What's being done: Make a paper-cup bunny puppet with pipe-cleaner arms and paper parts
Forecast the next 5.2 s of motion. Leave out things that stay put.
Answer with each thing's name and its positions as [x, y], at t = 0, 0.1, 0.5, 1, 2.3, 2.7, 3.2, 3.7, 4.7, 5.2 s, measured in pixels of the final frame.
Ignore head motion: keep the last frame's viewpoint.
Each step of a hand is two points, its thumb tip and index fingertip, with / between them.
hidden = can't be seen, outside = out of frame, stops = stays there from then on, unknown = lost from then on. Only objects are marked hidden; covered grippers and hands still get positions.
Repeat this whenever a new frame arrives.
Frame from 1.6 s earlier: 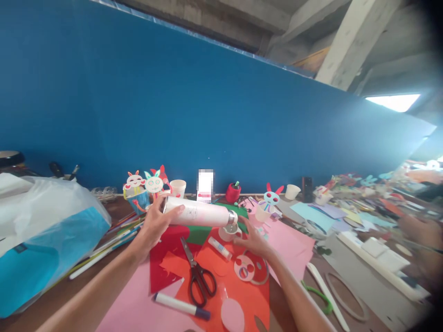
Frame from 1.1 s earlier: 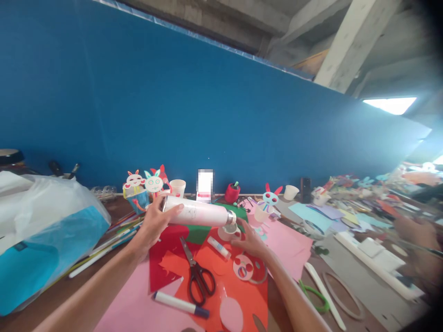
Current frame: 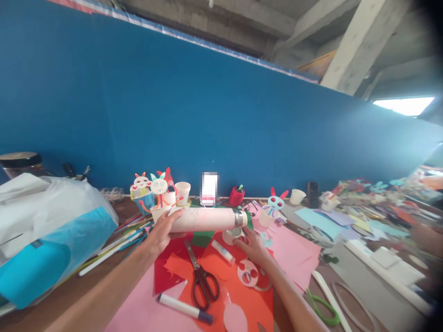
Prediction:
pale pink thermos flask: [206, 219] [206, 219] [207, 221] hidden [206, 215] [205, 215] [213, 219] [201, 222] [111, 184] [116, 185]
cream thermos lid cup with handle: [232, 235] [233, 235] [233, 233] [234, 231] [245, 216] stops
right hand: [237, 240]/[235, 230] [237, 240]/[236, 228] [237, 240]/[237, 227] [238, 238]/[239, 224] [250, 212]/[252, 204] [239, 197]/[238, 190] [228, 210]/[233, 197] [223, 217]/[222, 197] [243, 221]/[241, 213] [238, 225]/[236, 220]

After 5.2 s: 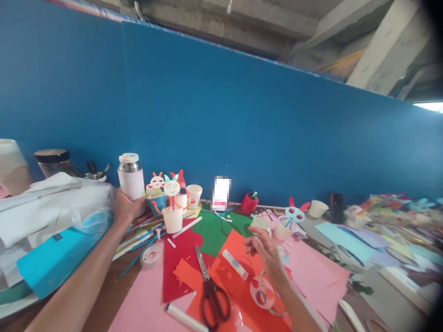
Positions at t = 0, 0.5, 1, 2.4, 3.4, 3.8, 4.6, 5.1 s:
paper-cup bunny puppet with white and teal face: [172, 207] [172, 207] [172, 207] [184, 228] [188, 251] [186, 251] stops
right hand: [254, 237]/[251, 230] [245, 246]/[240, 241] [234, 257]/[230, 256] [182, 255]/[193, 229] [183, 291]/[193, 262] [182, 292]/[194, 262] [184, 292]/[189, 264] [183, 294]/[188, 265]

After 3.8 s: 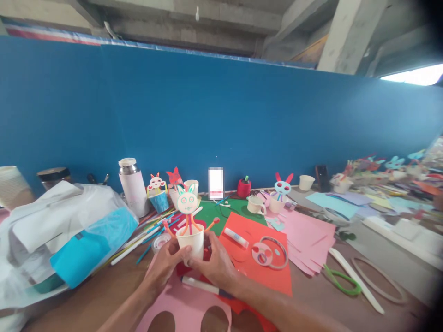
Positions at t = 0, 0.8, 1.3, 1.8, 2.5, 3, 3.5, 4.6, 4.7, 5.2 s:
paper-cup bunny puppet with white and teal face: [190, 229] [187, 228] [187, 228] [188, 228] [187, 229] [185, 231] [185, 231] [188, 226] [187, 226] [172, 218]
left hand: [190, 249]/[194, 236] [189, 248]/[192, 233] [188, 248]/[191, 233] [187, 247]/[190, 232] [164, 229]/[170, 229] [164, 230]/[167, 238] [164, 230]/[167, 237] unknown
right hand: [190, 259]/[198, 237] [193, 260]/[194, 239] [192, 262]/[193, 240] [193, 260]/[193, 240] [193, 261]/[192, 242] [192, 263]/[191, 242] [192, 263]/[191, 241] [193, 256]/[192, 236] [193, 257]/[193, 237] [198, 250]/[198, 234]

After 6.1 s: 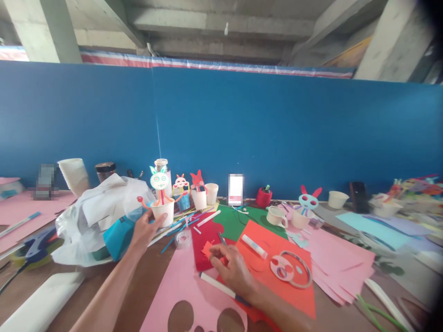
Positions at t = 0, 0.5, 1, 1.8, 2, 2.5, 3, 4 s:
paper-cup bunny puppet with white and teal face: [162, 200] [164, 199] [172, 194] [176, 196] [176, 196] [175, 197] [175, 196] [161, 198]
left hand: [166, 215]/[162, 209] [167, 213]/[163, 210] [174, 206]/[169, 205] [179, 208]/[175, 209] [179, 208]/[174, 210] [179, 209]/[174, 209] [177, 208]/[172, 209] [167, 214]/[161, 212]
right hand: [215, 257]/[210, 253] [213, 259]/[209, 254] [213, 263]/[207, 258] [210, 266]/[206, 263] [210, 267]/[206, 263] [210, 268]/[206, 264] [210, 267]/[206, 264] [191, 216]/[192, 211]

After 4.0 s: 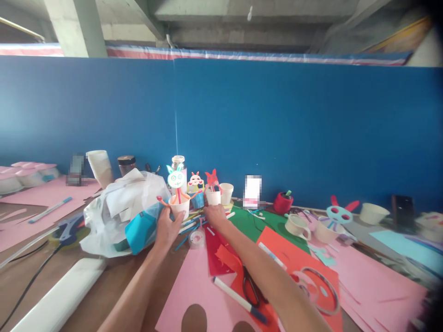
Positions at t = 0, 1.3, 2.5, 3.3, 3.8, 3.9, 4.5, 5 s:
paper-cup bunny puppet with white and teal face: [179, 197] [191, 197] stops
pale yellow straw: hidden [227, 220] [246, 272] [248, 264] [252, 268] [254, 270] [252, 266] [243, 268]
left hand: [182, 212]/[177, 209] [193, 211]/[188, 210] unknown
right hand: [205, 215]/[206, 209] [236, 225]/[233, 225] [259, 276]/[250, 274] [245, 265]/[242, 265] [245, 269]/[243, 269] [245, 269]/[244, 272] [250, 267]/[249, 271] [253, 269]/[251, 276]

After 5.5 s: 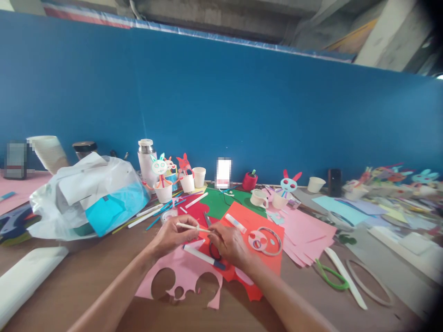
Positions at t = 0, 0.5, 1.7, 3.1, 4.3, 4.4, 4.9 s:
pale yellow straw: [206, 231] [204, 225] [208, 217] [210, 224] [218, 215] [216, 215] [213, 220]
left hand: [198, 232]/[197, 231] [198, 223]/[202, 233] [200, 214]/[204, 216] [196, 212]/[197, 215] [186, 208]/[181, 220] [190, 209]/[186, 217] [195, 214]/[193, 213]
right hand: [212, 233]/[209, 233] [214, 231]/[212, 233] [218, 225]/[216, 224] [222, 228]/[223, 240] [228, 220]/[223, 222] [227, 221]/[224, 223] [223, 224]/[221, 227]

